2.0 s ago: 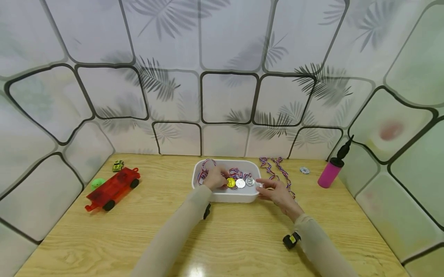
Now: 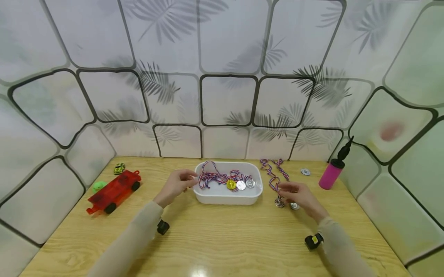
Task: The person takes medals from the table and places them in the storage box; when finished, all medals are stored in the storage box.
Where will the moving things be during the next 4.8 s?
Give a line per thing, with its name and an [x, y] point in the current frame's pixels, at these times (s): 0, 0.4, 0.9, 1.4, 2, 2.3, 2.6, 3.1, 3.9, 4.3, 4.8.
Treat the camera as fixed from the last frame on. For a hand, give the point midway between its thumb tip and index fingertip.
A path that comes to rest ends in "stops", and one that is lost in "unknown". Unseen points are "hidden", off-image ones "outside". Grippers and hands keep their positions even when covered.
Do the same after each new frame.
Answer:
silver medal with striped ribbon: [280, 203] [279, 204] [276, 205] [274, 204] [272, 188] [273, 179] [276, 173] [279, 157] [276, 142] [273, 134] [262, 123]
right hand: [279, 188] [279, 196] [273, 203] [271, 204] [272, 184] [274, 175] [275, 168] [279, 151] [277, 135] [274, 127] [264, 118]

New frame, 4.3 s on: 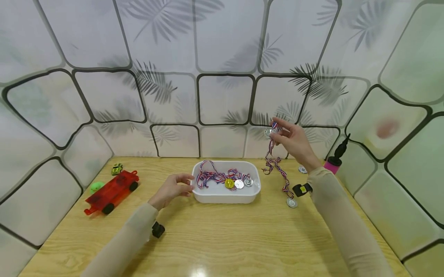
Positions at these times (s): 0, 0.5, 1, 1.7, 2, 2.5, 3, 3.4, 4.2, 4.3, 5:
silver medal with striped ribbon: [271, 133] [259, 122] [247, 132] [223, 151] [217, 159] [210, 165] [205, 171] [202, 178] [202, 184] stops
right hand: [271, 126] [261, 116] [246, 127] [222, 145] [215, 153] [209, 162] [205, 169] [203, 175] [203, 184] stops

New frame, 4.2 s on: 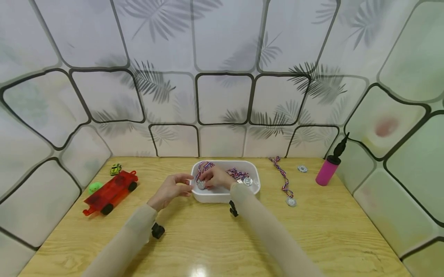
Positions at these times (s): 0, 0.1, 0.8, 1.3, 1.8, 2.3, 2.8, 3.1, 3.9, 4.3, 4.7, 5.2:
silver medal with striped ribbon: [291, 202] [291, 202] [291, 202] [291, 202] [291, 202] [291, 202] [291, 202] [291, 202] [290, 201] [291, 201] [291, 200] [288, 193]
right hand: [202, 184] [202, 184] [203, 181] [214, 179] [237, 171] [257, 173] [275, 182] [284, 188] [288, 199] [288, 201] [287, 198] [286, 188]

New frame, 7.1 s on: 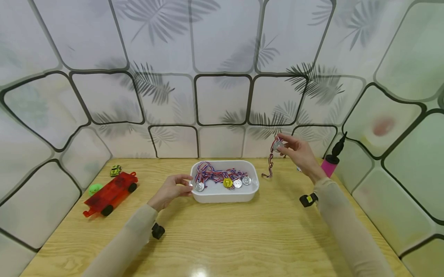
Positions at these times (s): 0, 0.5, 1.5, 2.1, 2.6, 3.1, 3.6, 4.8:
silver medal with striped ribbon: [278, 145] [277, 133] [259, 118] [244, 136] [235, 150] [225, 153] [216, 160] [214, 179]
right hand: [277, 140] [277, 128] [259, 113] [242, 132] [232, 145] [222, 150] [214, 157] [215, 178]

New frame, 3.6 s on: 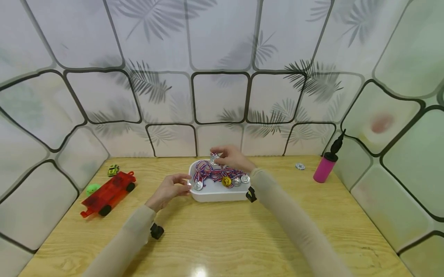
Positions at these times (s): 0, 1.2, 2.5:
silver medal with striped ribbon: [214, 159] [212, 178] [213, 183]
right hand: [212, 156] [213, 177] [222, 176]

